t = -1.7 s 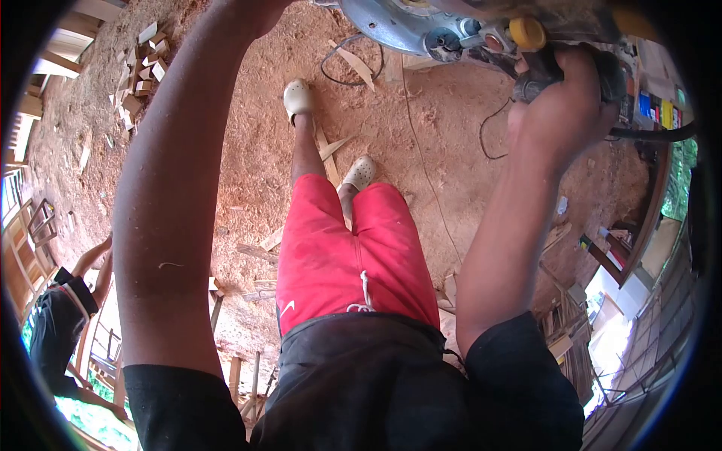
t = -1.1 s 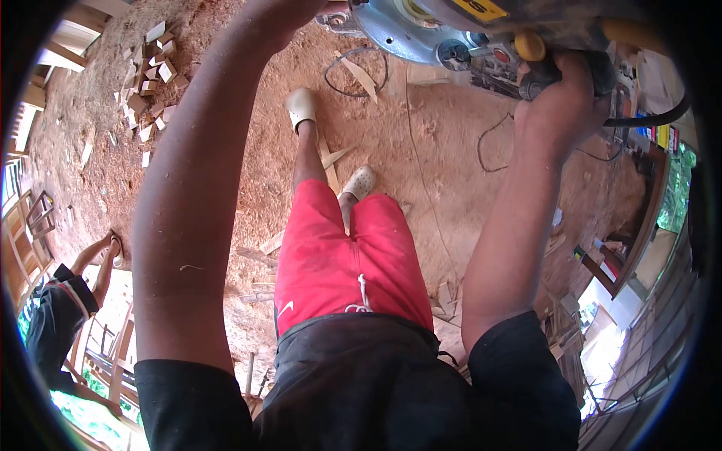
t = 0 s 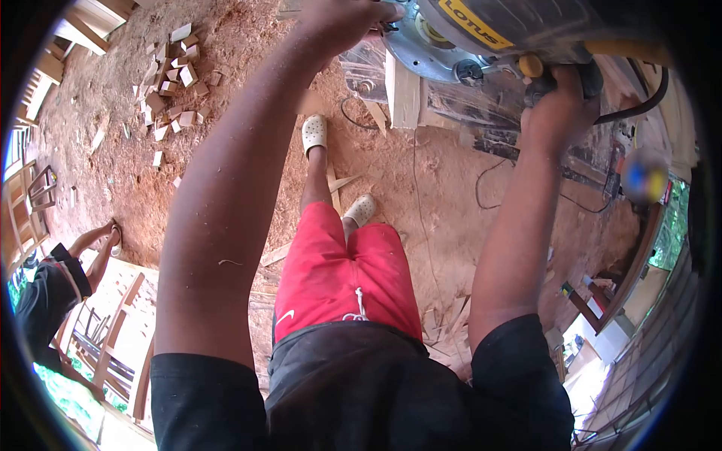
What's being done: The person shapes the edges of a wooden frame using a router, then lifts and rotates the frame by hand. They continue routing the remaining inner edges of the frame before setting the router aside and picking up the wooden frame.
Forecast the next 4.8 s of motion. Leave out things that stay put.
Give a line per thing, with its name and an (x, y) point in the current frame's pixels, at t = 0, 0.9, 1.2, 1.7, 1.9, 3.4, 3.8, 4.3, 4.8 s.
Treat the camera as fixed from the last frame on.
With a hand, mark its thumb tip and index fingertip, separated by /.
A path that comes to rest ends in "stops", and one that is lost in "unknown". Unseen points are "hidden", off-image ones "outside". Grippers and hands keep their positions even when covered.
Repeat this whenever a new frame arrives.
grey and yellow router: (496, 25) outside outside outside outside (510, 95) (495, 82) (488, 5) outside
left hand: (397, 13)/(399, 18) outside outside outside outside (391, 106)/(375, 103) (391, 86)/(365, 95) (392, 4)/(371, 14) outside
right hand: (561, 62)/(564, 54) (556, 14)/(556, 13) outside outside outside (544, 165)/(560, 146) (534, 131)/(561, 116) (538, 40)/(559, 36) outside

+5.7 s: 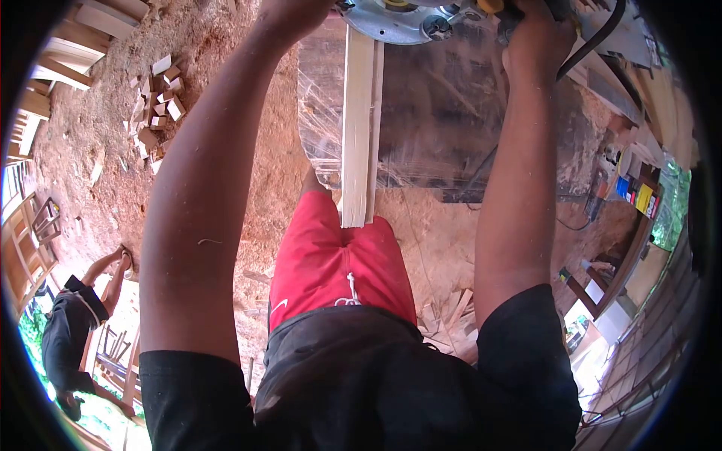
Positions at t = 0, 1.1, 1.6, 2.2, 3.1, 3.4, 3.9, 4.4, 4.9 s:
grey and yellow router: (417, 9) outside outside outside hidden hidden outside outside outside

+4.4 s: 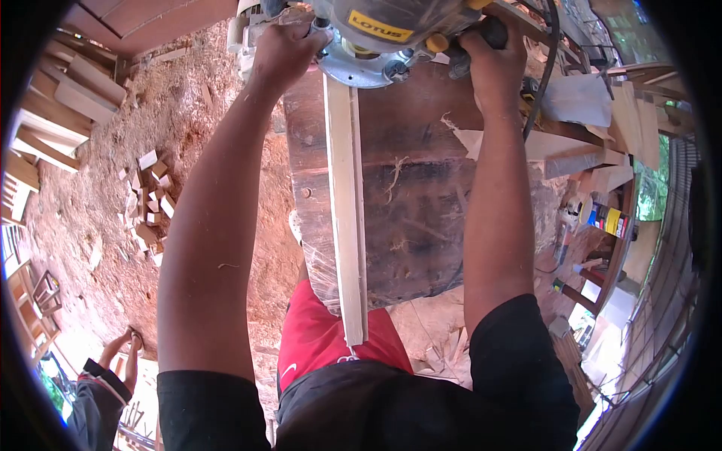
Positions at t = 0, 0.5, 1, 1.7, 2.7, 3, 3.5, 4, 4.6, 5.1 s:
grey and yellow router: (386, 25) (368, 17) outside (402, 53) (485, 262) (482, 252) stops
L-shaped wooden frame: (344, 180) (344, 180) (344, 180) (344, 180) (344, 180) (344, 180) (344, 180) (325, 164) (265, 163) (270, 285)
left hand: (328, 35)/(322, 39) (324, 36)/(316, 36) (316, 39)/(309, 42) (344, 8)/outside (490, 219)/(472, 203) (479, 211)/(459, 199) (416, 112)/(423, 86) (392, 53)/(410, 20) unknown
right hand: (469, 37)/(480, 12) (469, 31)/(484, 15) (471, 26)/(486, 19) (500, 111)/(512, 108) (472, 297)/(474, 289) (472, 291)/(471, 283) (488, 296)/(471, 288) (375, 327)/(356, 323) (319, 355)/(318, 332) (278, 437)/(313, 420)

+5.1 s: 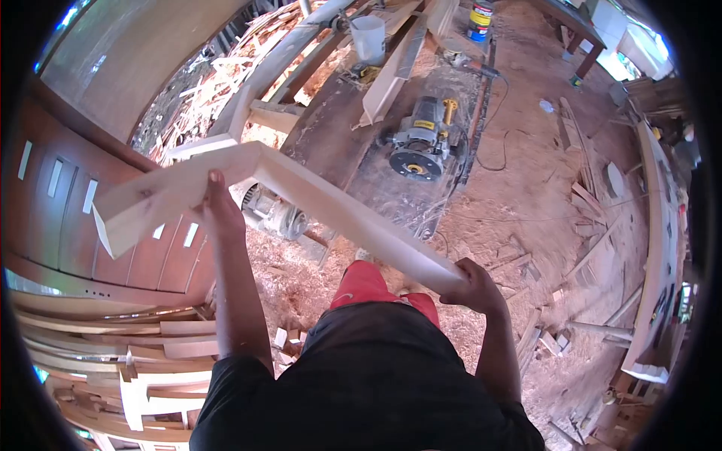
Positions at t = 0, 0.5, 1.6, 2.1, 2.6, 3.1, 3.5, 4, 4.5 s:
grey and yellow router: (424, 138) (424, 138) (424, 138) (424, 138) (424, 138) (424, 138) (424, 134) (420, 140) (348, 104)
L-shaped wooden frame: (338, 211) (347, 199) (352, 104) (310, 166) (319, 164) (316, 201) stops
left hand: (213, 171)/(189, 163) (252, 172)/(237, 141) (297, 170)/(308, 160) (295, 210)/(300, 212) (298, 184)/(304, 192) (322, 195)/(325, 207) (385, 129)/(382, 145) (387, 129)/(378, 138) (304, 96)/(302, 93)
right hand: (440, 300)/(451, 272) (382, 266)/(397, 245) (330, 127)/(323, 88) (373, 242)/(368, 225) (366, 208)/(362, 196) (455, 203)/(459, 199) (465, 141)/(472, 154) (451, 155)/(449, 158) (369, 118)/(376, 109)

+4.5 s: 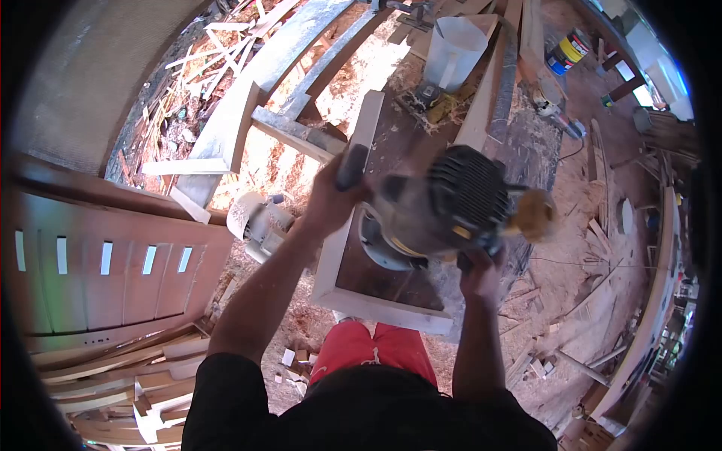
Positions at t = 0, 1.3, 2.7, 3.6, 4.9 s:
grey and yellow router: (440, 209) (399, 115) (387, 121) (389, 111) (390, 104)
left hand: (371, 185)/(362, 169) (358, 75)/(358, 71) (369, 104)/(365, 87) (367, 98)/(358, 85) (360, 103)/(361, 103)
right hand: (471, 249)/(479, 228) (446, 110)/(442, 103) (441, 82)/(439, 80) (439, 78)/(435, 76) (433, 89)/(431, 86)

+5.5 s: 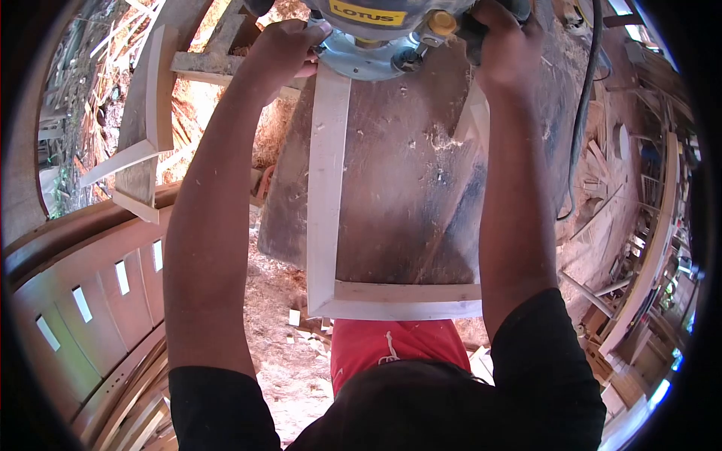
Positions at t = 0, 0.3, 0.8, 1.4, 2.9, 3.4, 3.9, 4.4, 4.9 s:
grey and yellow router: (378, 23) (374, 47) (368, 99) (355, 182) (351, 313) (355, 325) (355, 330) stops
left hand: (326, 28)/(321, 42) (317, 48)/(323, 53) (313, 95)/(317, 98) (307, 163)/(313, 161) (307, 290)/(307, 267) (309, 303)/(313, 289) (308, 308)/(314, 294) (308, 314)/(312, 294) (306, 320)/(301, 293)
right hand: (485, 8)/(480, 8) (487, 31)/(482, 32) (485, 95)/(482, 91) (471, 197)/(471, 204) (429, 344)/(428, 345) (427, 347)/(426, 350) (421, 354)/(417, 353) (416, 351)/(409, 346) (422, 357)/(415, 353)

